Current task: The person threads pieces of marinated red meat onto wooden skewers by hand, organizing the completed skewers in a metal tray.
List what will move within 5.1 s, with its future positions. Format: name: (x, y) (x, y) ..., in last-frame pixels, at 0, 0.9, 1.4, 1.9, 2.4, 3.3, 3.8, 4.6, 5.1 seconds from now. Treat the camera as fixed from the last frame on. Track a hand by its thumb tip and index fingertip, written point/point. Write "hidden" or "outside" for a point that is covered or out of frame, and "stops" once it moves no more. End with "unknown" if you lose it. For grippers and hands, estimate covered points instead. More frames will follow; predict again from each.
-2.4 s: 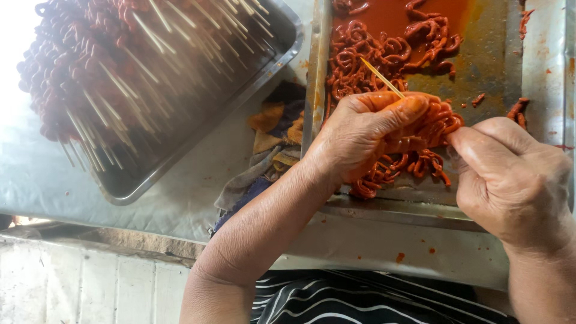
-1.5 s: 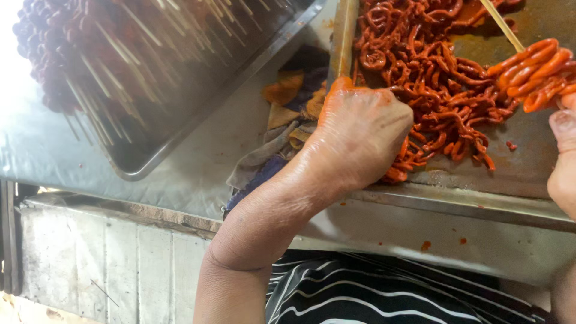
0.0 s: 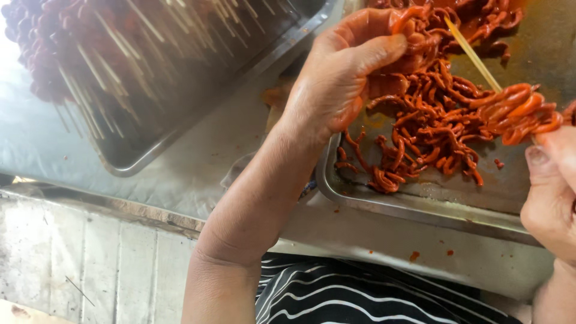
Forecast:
wooden skewer with folded red meat: (517, 112) (510, 114) (498, 123) (495, 123) (502, 127) (508, 114) (495, 114) (489, 117) (494, 121)
strip of red marinated meat: (415, 36) (411, 35) (399, 39) (401, 38) (409, 46) (439, 49) (426, 40) (420, 48) (420, 55)
left hand: (398, 40)/(405, 20) (402, 42)/(412, 15) (392, 30)/outside (402, 36)/(408, 5) (409, 46)/(415, 14) (406, 44)/(385, 22) (399, 34)/(413, 16) (403, 37)/(410, 19) (403, 42)/(413, 27)
right hand: (538, 150)/(530, 145) (539, 157)/(535, 154) (527, 161)/(526, 147) (526, 160)/(525, 146) (536, 158)/(526, 149) (529, 153)/(529, 152) (524, 154)/(522, 149) (518, 154)/(516, 149) (528, 157)/(527, 152)

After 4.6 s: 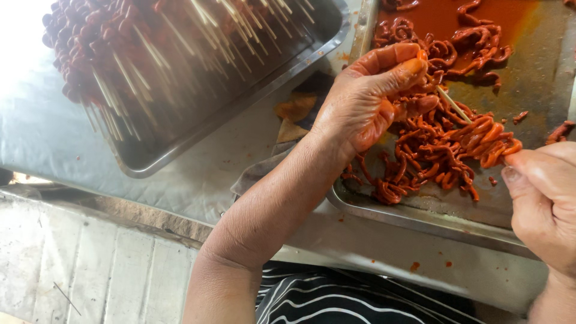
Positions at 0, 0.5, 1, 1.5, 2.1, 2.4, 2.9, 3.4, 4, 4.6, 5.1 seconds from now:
wooden skewer with folded red meat: (484, 139) (488, 142) (493, 143) (497, 141) (491, 144) (482, 143) (477, 138) (528, 121) (523, 125) (519, 128) (495, 137)
strip of red marinated meat: (423, 74) (424, 80) (431, 78) (430, 81) (426, 86) (423, 89) (457, 111) (513, 106) (509, 110) (506, 112) (478, 125)
strip of red marinated meat: hidden hidden hidden hidden hidden hidden hidden hidden (404, 92) (431, 88) (423, 82)
left hand: (409, 64)/(414, 49) (409, 68)/(417, 55) (421, 73)/(414, 46) (411, 67)/(416, 57) (420, 74)/(425, 75) (423, 78)/(434, 76) (457, 106)/(462, 107) (406, 83)/(423, 73) (406, 91)/(403, 87) (421, 82)/(428, 70) (406, 62)/(410, 57)
right hand: (512, 173)/(510, 168) (521, 176)/(519, 172) (518, 173)/(524, 172) (522, 171)/(521, 167) (517, 174)/(512, 166) (504, 173)/(504, 166) (502, 167)/(504, 166) (558, 171)/(554, 165) (557, 174)/(554, 169) (554, 178)/(553, 173) (534, 178)/(533, 170)

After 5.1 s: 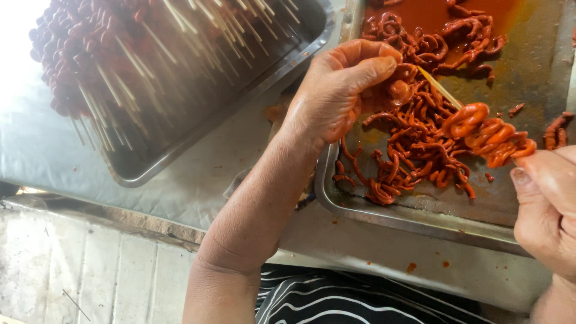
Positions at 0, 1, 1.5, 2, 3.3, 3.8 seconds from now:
wooden skewer with folded red meat: (482, 131) (473, 135) (467, 132) (482, 121) (469, 142) (474, 160)
strip of red marinated meat: (465, 120) (457, 124) (449, 121) (468, 107) (454, 133) (461, 152)
strip of red marinated meat: (403, 79) (402, 84) (411, 94) (426, 75) (420, 102) (419, 123)
left hand: (384, 59)/(390, 54) (396, 70)/(401, 57) (413, 82)/(420, 65) (398, 65)/(413, 57) (398, 70)/(414, 48) (407, 118)/(427, 110)
right hand: (523, 172)/(521, 164) (510, 171)/(506, 160) (499, 170)/(496, 162) (517, 165)/(516, 160) (509, 180)/(513, 170) (520, 193)/(508, 184)

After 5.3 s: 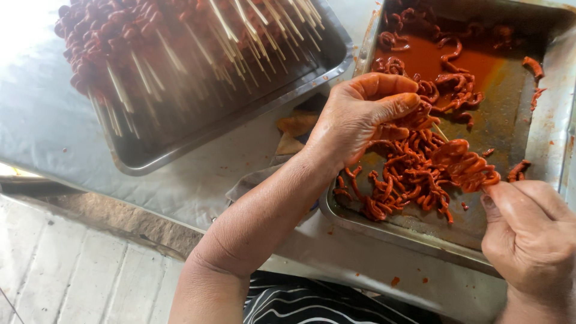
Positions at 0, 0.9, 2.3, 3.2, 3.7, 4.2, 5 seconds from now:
wooden skewer with folded red meat: (462, 163) (456, 163) (451, 150) (444, 130) (435, 134) (431, 138) (512, 131)
strip of red marinated meat: (419, 115) (412, 118) (435, 127) (424, 107) (417, 114) (421, 120) (507, 109)
left hand: (408, 99)/(411, 88) (407, 102)/(408, 94) (440, 144)/(444, 125) (436, 126)/(440, 110) (431, 136)/(434, 118) (408, 109)/(428, 106) (402, 97)/(403, 80)
right hand: (487, 194)/(492, 190) (484, 192)/(485, 186) (481, 185)/(479, 185) (483, 173)/(479, 166) (477, 170)/(466, 163) (458, 174)/(459, 174) (521, 170)/(506, 159)

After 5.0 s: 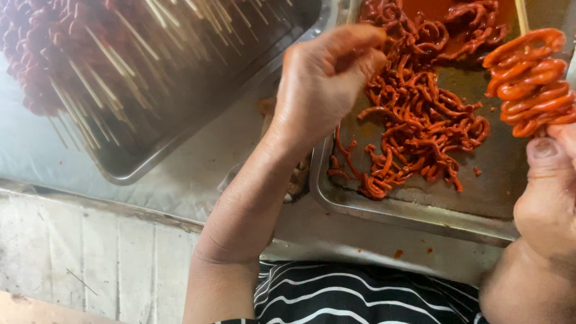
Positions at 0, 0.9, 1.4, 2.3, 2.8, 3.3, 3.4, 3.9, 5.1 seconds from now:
wooden skewer with folded red meat: (531, 81) (505, 85) (495, 96) (484, 94) (455, 106) (436, 118) (436, 117) (437, 117) (433, 114)
strip of red marinated meat: (525, 51) (489, 63) hidden hidden hidden hidden hidden hidden hidden
strip of red marinated meat: hidden hidden hidden (387, 118) (379, 80) (365, 61) (364, 59) (365, 66) (374, 54)
left hand: (382, 56)/(384, 31) (351, 129)/(355, 135) (350, 148)/(353, 148) (388, 114)/(397, 100) (373, 63)/(381, 60) (348, 56)/(368, 47) (346, 54)/(367, 53) (356, 61)/(369, 53) (341, 45)/(363, 35)
right hand: (539, 134)/(522, 119) (534, 133)/(516, 118) (523, 133)/(512, 122) (508, 134)/(503, 127) (492, 143)/(489, 141) (473, 147)/(473, 148) (473, 149)/(473, 146) (481, 157)/(473, 151) (466, 149)/(470, 150)

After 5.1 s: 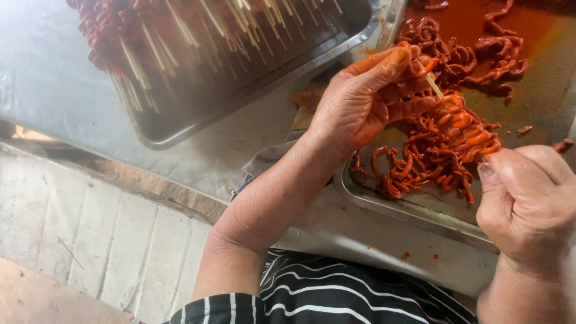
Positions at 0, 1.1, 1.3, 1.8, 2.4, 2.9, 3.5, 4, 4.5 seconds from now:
strip of red marinated meat: (418, 67) (413, 83) (418, 84) (410, 83) (415, 92) (426, 78) (424, 80) (425, 84) (423, 93)
left hand: (391, 54)/(410, 49) (395, 66)/(401, 51) (408, 82)/(416, 60) (402, 73)/(404, 56) (413, 85)/(415, 71) (396, 68)/(407, 60) (400, 75)/(407, 61) (407, 79)/(412, 65) (413, 81)/(423, 79)
right hand: (488, 162)/(491, 162) (491, 167)/(498, 169) (494, 167)/(496, 166) (494, 174)/(495, 166) (490, 172)/(492, 171) (496, 169)/(496, 168) (494, 166)/(501, 168) (493, 167)/(500, 164) (489, 167)/(494, 167)

